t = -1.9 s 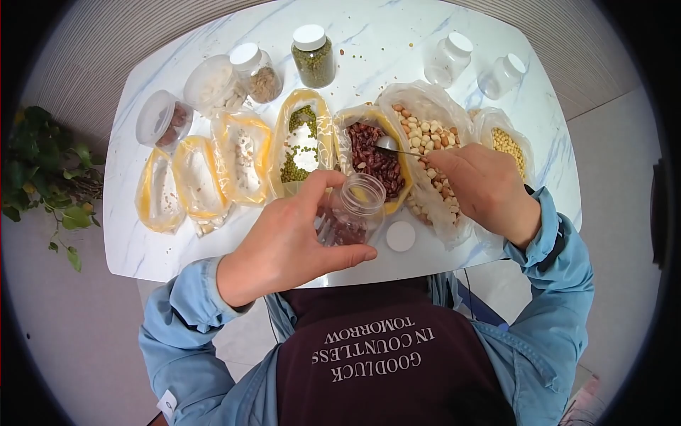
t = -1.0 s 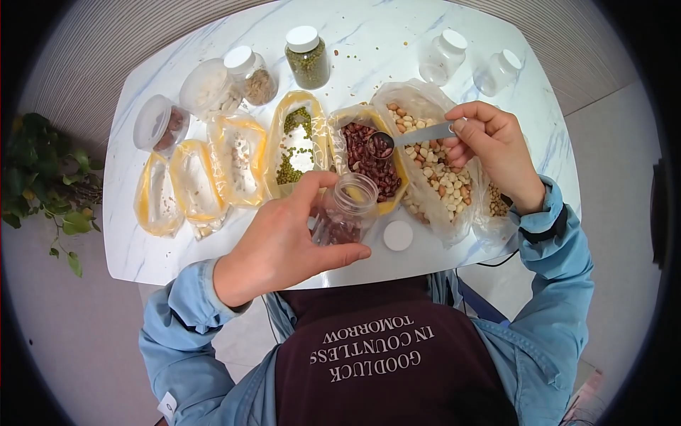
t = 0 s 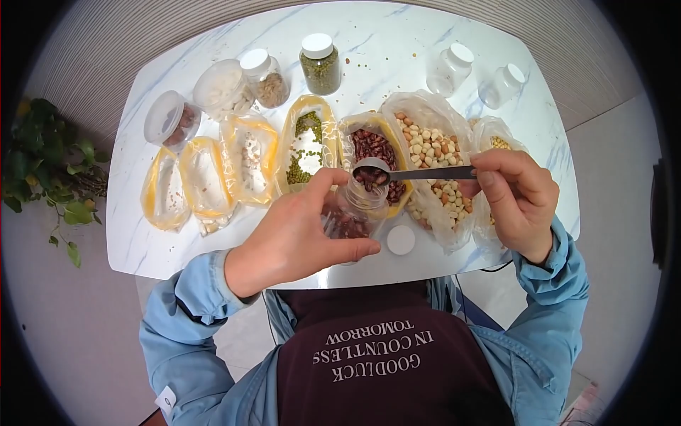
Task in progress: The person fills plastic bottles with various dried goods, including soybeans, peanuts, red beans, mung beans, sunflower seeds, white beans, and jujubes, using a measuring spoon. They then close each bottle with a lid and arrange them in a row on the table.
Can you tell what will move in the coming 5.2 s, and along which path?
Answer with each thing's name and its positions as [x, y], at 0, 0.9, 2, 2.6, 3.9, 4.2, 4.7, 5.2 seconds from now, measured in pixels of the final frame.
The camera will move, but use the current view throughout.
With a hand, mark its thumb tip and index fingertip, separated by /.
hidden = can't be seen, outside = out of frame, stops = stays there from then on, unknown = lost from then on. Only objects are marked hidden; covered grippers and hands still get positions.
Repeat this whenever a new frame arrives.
clear plastic bottle of red beans: [354, 207] [350, 226] [357, 207] [363, 186] [338, 195] [354, 195] [361, 196] [352, 214]
metal measuring spoon: [417, 174] [409, 157] [428, 139] [427, 153] [411, 150] [429, 130] [423, 174] [396, 144]
left hand: [373, 249]/[342, 186] [360, 259]/[343, 191] [371, 250]/[344, 185] [379, 223]/[348, 151] [351, 236]/[332, 164] [370, 235]/[340, 171] [377, 234]/[346, 169] [366, 254]/[340, 185]
right hand: [481, 175]/[470, 165] [441, 175]/[425, 162] [484, 125]/[468, 119] [505, 189]/[486, 175] [455, 136]/[442, 133] [481, 119]/[465, 116] [486, 197]/[475, 176] [435, 157]/[420, 144]

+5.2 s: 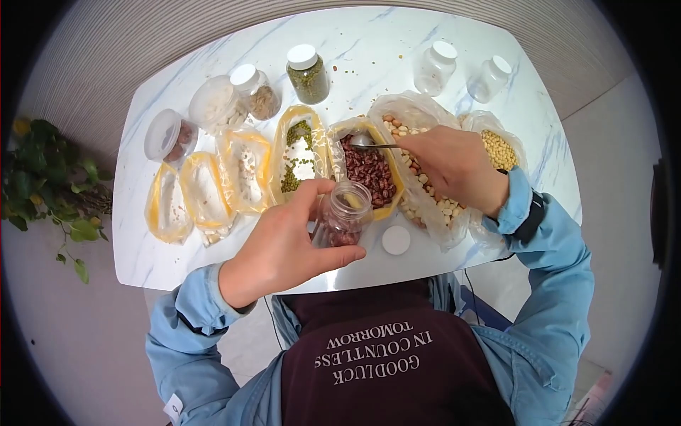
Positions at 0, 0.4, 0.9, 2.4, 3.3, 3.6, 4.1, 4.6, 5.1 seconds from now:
metal measuring spoon: [382, 146] [384, 166] [399, 151] [389, 159] [407, 142] [407, 145] [396, 154] [373, 151] [387, 168]
right hand: [421, 155]/[405, 143] [415, 150]/[404, 149] [441, 132]/[429, 132] [425, 164]/[409, 150] [452, 125]/[439, 123] [464, 123]/[447, 118] [460, 193]/[438, 172] [409, 158]/[391, 144] [423, 149]/[413, 150]

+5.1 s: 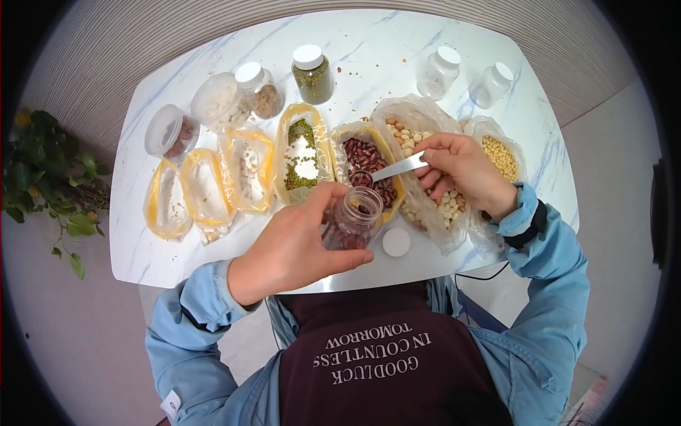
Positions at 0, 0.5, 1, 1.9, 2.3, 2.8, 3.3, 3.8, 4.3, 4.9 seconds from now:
clear plastic bottle of red beans: [352, 220] [352, 211] [354, 206] [348, 218] [349, 214] [349, 210] [356, 205] [351, 214] [357, 231] [352, 226]
metal measuring spoon: [389, 170] [407, 147] [405, 169] [395, 171] [391, 177] [405, 146] [410, 155] [406, 156] [377, 163] [394, 166]
left hand: [365, 258]/[342, 192] [367, 251]/[339, 189] [371, 244]/[340, 187] [361, 255]/[338, 190] unknown
right hand: [425, 153]/[415, 154] [453, 132]/[440, 130] [468, 163]/[454, 144] [431, 170]/[417, 160] [424, 157]/[413, 158] [450, 131]/[438, 129] [473, 139]/[457, 128] [467, 179]/[454, 159] [413, 167]/[397, 154] [434, 147]/[422, 148]

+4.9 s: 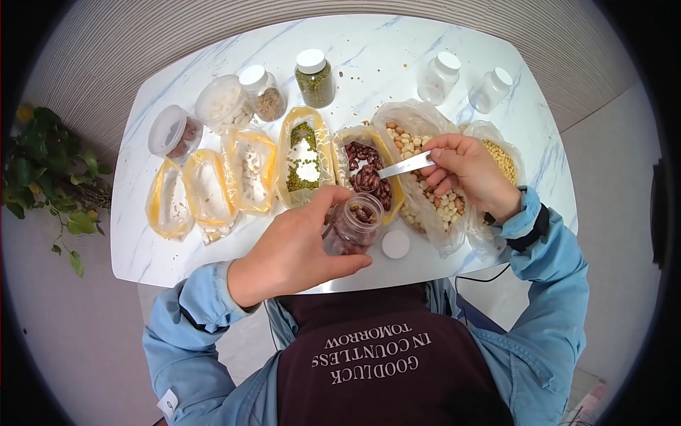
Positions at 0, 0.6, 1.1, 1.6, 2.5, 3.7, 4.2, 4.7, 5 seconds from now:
clear plastic bottle of red beans: [352, 227] [358, 209] [358, 209] [360, 239] [353, 228] [358, 213] [367, 248] [365, 239] [357, 230]
metal measuring spoon: [394, 169] [412, 148] [408, 183] [385, 162] [395, 168] [408, 159] [376, 159] [388, 187] [399, 161]
left hand: [363, 264]/[346, 197] [374, 247]/[346, 186] [369, 243]/[343, 185] [365, 276]/[356, 214] [364, 268]/[346, 203] [374, 250]/[345, 194] [371, 282]/[362, 221] [371, 275]/[360, 218] [366, 270]/[349, 205]
right hand: [433, 151]/[422, 152] [467, 128]/[450, 125] [473, 203]/[455, 194] [423, 177]/[403, 165] [432, 149]/[421, 151] [466, 179]/[453, 160] [412, 163]/[394, 151] [420, 164]/[411, 165] [438, 143]/[427, 143]

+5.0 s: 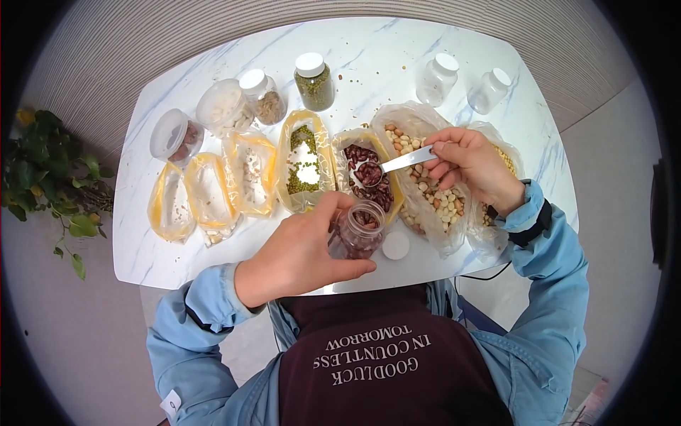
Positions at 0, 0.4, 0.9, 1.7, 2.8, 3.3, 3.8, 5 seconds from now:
clear plastic bottle of red beans: [356, 231] [358, 215] [359, 215] [349, 234] [349, 216] [358, 211] [359, 207] [299, 199]
metal measuring spoon: [398, 163] [413, 146] [409, 188] [392, 174] [407, 152] [410, 154] [411, 176] [389, 201]
left hand: [366, 271]/[349, 207] [373, 254]/[344, 195] [371, 251]/[345, 194] [360, 269]/[339, 211] [364, 253]/[335, 199] [379, 246]/[342, 188] [371, 243]/[342, 188] [324, 236]/[285, 166]
right hand: [436, 144]/[425, 145] [461, 125]/[446, 123] [472, 196]/[456, 175] [429, 184]/[410, 173] [450, 135]/[437, 134] [468, 131]/[450, 127] [476, 171]/[465, 157] [420, 226]/[403, 211]

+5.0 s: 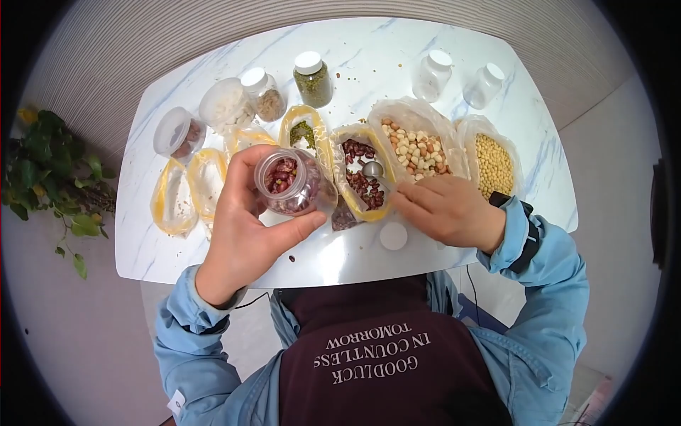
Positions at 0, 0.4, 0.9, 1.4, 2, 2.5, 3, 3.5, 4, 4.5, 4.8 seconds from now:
clear plastic bottle of red beans: [297, 183] [296, 192] [309, 198] [335, 227] [346, 276] [355, 270] [348, 301] [360, 238] [356, 229] [359, 237] [355, 240]
metal measuring spoon: [384, 186] [381, 186] [378, 182] [371, 191] stops
white bottle lid: [393, 235] [393, 235] [393, 235] [387, 209] [389, 275] [397, 259] [405, 287] [401, 218] [398, 210] [404, 218] [401, 225]
left hand: [321, 219]/[284, 152] [320, 228]/[289, 163] [324, 233]/[300, 169] [344, 264]/[336, 191] [348, 312]/[367, 243] [362, 311]/[376, 245] [346, 323]/[382, 282] [366, 260]/[361, 196] [367, 265]/[360, 185] [373, 269]/[366, 193] [371, 274]/[366, 196]
right hand: [416, 214]/[398, 199] [409, 236]/[394, 215] [404, 246]/[390, 223] [400, 235]/[389, 184] [409, 286]/[388, 251] [407, 286]/[369, 239] [410, 310]/[378, 271] [391, 244]/[391, 205] [394, 244]/[385, 182] [408, 250]/[397, 191] [406, 258]/[384, 199]

